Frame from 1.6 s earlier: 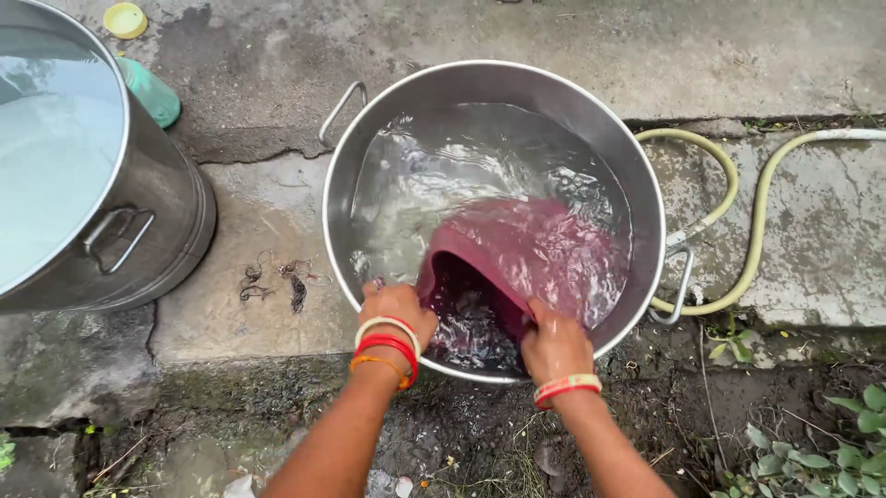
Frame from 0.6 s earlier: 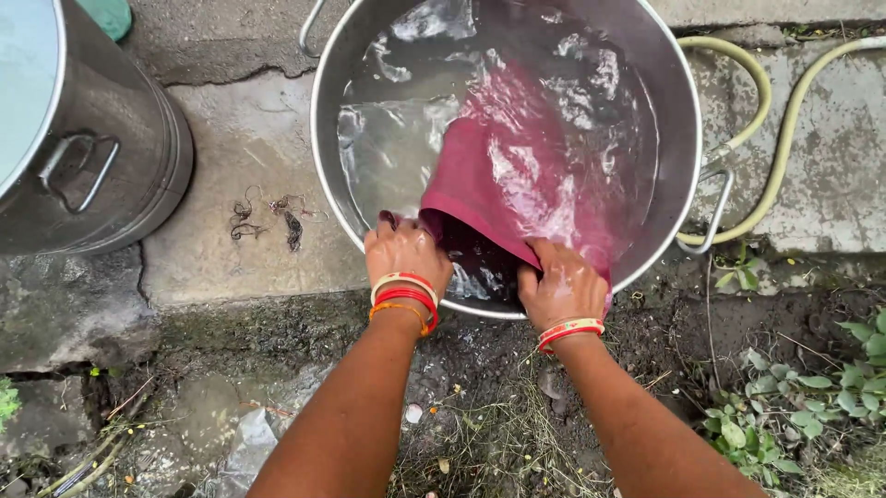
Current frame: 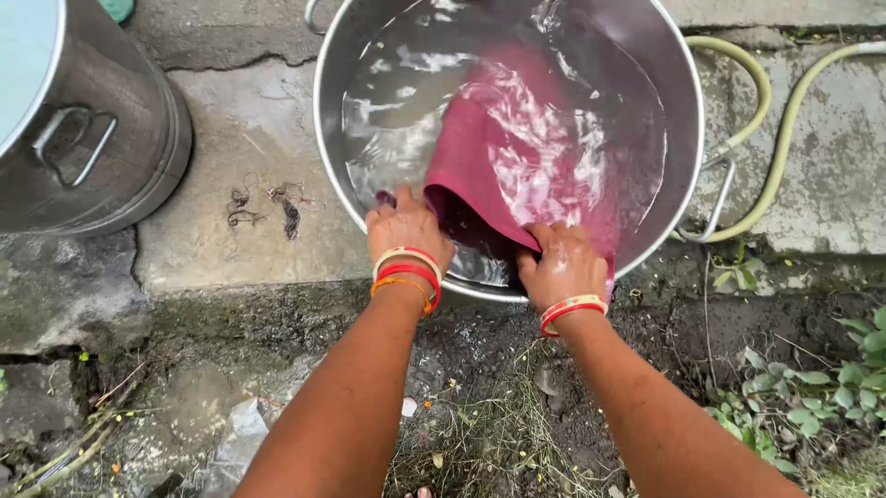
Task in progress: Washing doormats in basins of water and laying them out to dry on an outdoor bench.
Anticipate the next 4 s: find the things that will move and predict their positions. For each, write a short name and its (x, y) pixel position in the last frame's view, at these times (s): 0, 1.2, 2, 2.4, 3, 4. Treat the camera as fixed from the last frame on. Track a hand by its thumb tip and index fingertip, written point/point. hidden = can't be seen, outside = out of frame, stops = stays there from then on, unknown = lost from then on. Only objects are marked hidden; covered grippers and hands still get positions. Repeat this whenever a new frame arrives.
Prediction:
magenta WELCOME doormat: (515, 166) (500, 185) (523, 177) (524, 189) (529, 165) (506, 143)
left hand: (434, 239)/(415, 216) (431, 231)/(413, 236) (454, 240)/(439, 233) (442, 235)/(440, 221) (438, 226)/(456, 162) (441, 223)/(436, 214)
right hand: (524, 252)/(528, 228) (553, 243)/(554, 228) (551, 245)/(562, 245) (562, 250)/(569, 245) (576, 250)/(567, 211) (524, 231)/(527, 221)

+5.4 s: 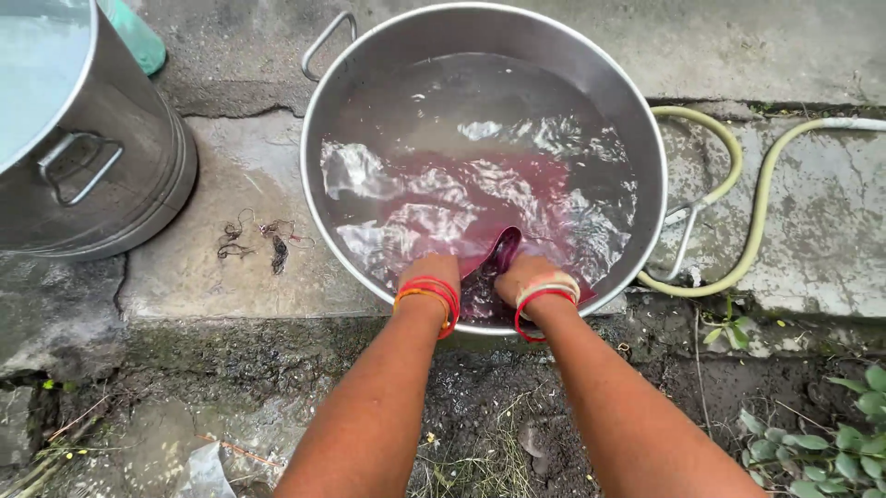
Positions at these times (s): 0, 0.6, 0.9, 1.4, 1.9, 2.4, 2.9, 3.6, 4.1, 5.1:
magenta WELCOME doormat: (478, 221) (487, 275) (493, 290) (555, 271) (613, 258) (673, 256) outside hidden hidden hidden
left hand: (444, 277)/(445, 272) (416, 300)/(422, 264) (402, 293)/(418, 254) (410, 244)/(421, 219) (436, 161)/(439, 150) (460, 124)/(468, 117) outside outside unknown
right hand: (505, 281)/(518, 281) (561, 324)/(570, 319) (621, 321)/(617, 306) (730, 285)/(688, 259) outside/(828, 233) outside unknown

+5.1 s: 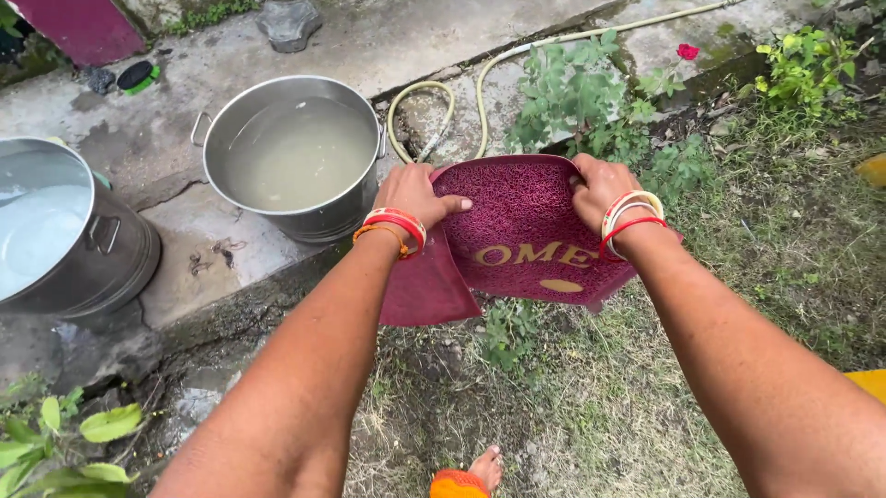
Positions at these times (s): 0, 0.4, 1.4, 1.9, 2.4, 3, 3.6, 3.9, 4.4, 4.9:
magenta WELCOME doormat: (498, 242) (502, 335) outside outside outside outside outside outside outside outside
left hand: (472, 205)/(444, 185) (455, 304)/(428, 278) outside/(519, 472) outside outside outside outside outside outside outside
right hand: (576, 178)/(577, 175) (578, 269)/(579, 265) outside/(718, 479) outside outside outside outside outside outside outside

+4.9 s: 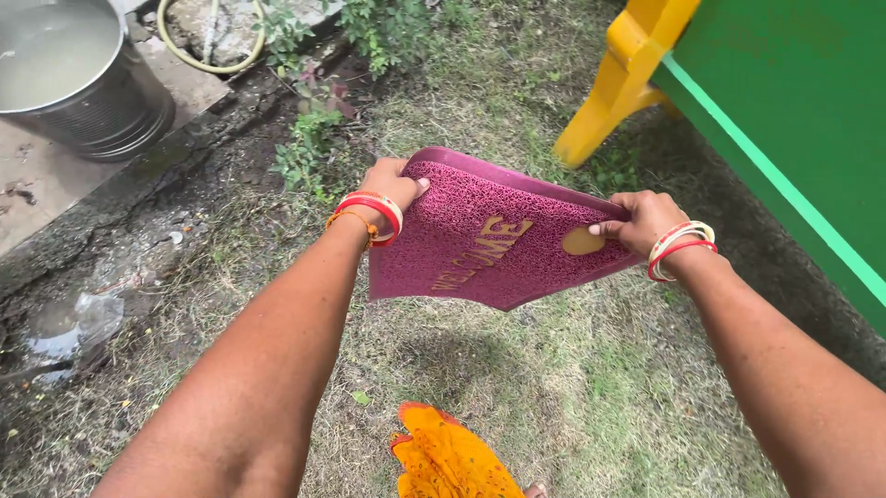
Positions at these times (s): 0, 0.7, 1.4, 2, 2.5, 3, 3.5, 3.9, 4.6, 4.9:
magenta WELCOME doormat: (487, 242) (622, 293) (752, 349) (851, 390) outside (875, 315) (870, 301) outside outside outside
left hand: (427, 182)/(424, 176) (594, 268)/(583, 220) (752, 305)/(740, 276) (849, 330)/(840, 301) outside outside outside outside outside outside
right hand: (591, 231)/(602, 218) (745, 305)/(751, 299) outside outside outside outside outside outside outside outside

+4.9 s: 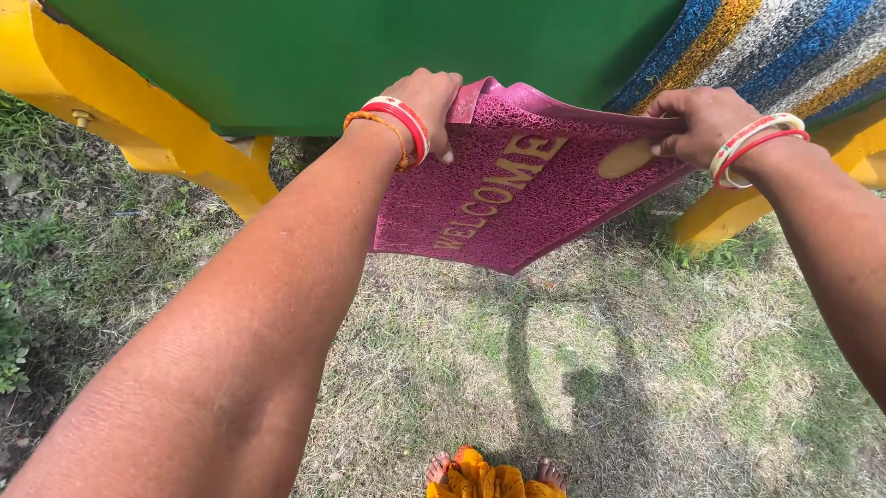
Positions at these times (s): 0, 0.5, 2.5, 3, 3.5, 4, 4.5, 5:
magenta WELCOME doormat: (505, 183) (506, 154) (554, 10) (558, 11) (555, 37) (555, 30) (554, 37) (553, 28)
left hand: (449, 166)/(445, 104) (439, 109)/(438, 87) unknown
right hand: (653, 148)/(651, 123) (676, 108)/(689, 97) outside outside outside outside outside outside

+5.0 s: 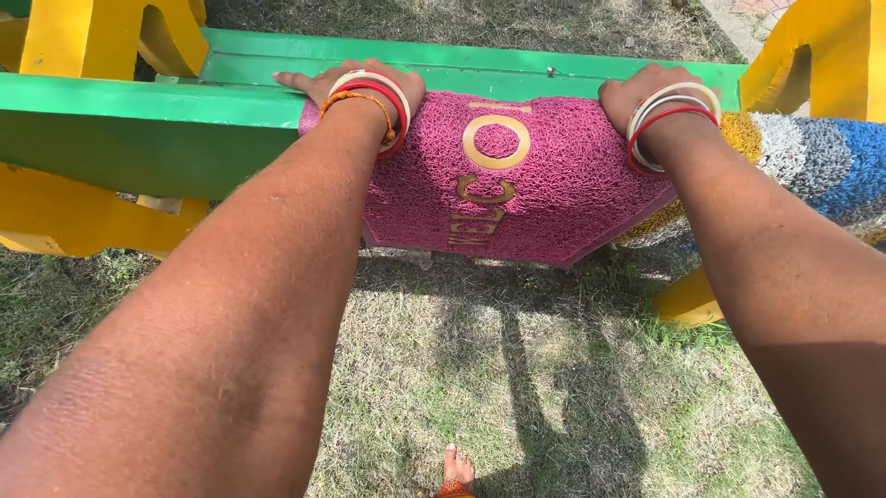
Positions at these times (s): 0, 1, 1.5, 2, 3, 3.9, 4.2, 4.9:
magenta WELCOME doormat: (496, 163) (412, 140) (414, 163) (424, 164) (422, 162) (395, 160) (373, 157) (361, 157)
left hand: (395, 73)/(366, 88) (325, 35)/(309, 24) (310, 80)/(304, 79) (328, 95)/(323, 98) (328, 90)/(326, 91) (397, 83)/(391, 85) (456, 65)/(455, 95) (460, 77)/(446, 98)
right hand: (617, 85)/(647, 90) (524, 66)/(552, 78) (521, 100)/(544, 104) (518, 104)/(536, 110) (518, 95)/(542, 98) (460, 72)/(498, 95) (486, 69)/(519, 83) (482, 70)/(517, 115)

